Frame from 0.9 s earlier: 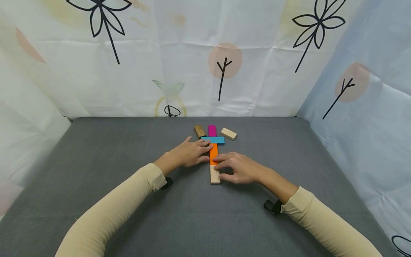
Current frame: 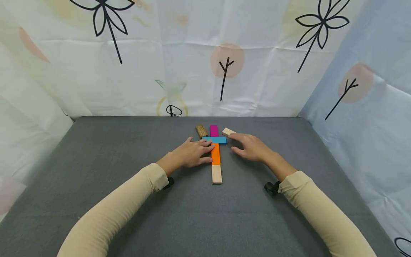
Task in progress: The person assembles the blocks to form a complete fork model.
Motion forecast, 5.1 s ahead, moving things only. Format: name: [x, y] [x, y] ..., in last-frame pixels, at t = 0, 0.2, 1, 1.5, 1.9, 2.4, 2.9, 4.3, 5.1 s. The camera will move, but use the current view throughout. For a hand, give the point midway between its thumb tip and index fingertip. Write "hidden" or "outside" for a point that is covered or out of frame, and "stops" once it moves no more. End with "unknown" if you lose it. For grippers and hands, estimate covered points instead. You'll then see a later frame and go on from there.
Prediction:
right hand: [229, 143] [232, 140] [233, 136] [231, 135] [231, 131] [232, 131] [231, 131] [227, 132] [226, 132]

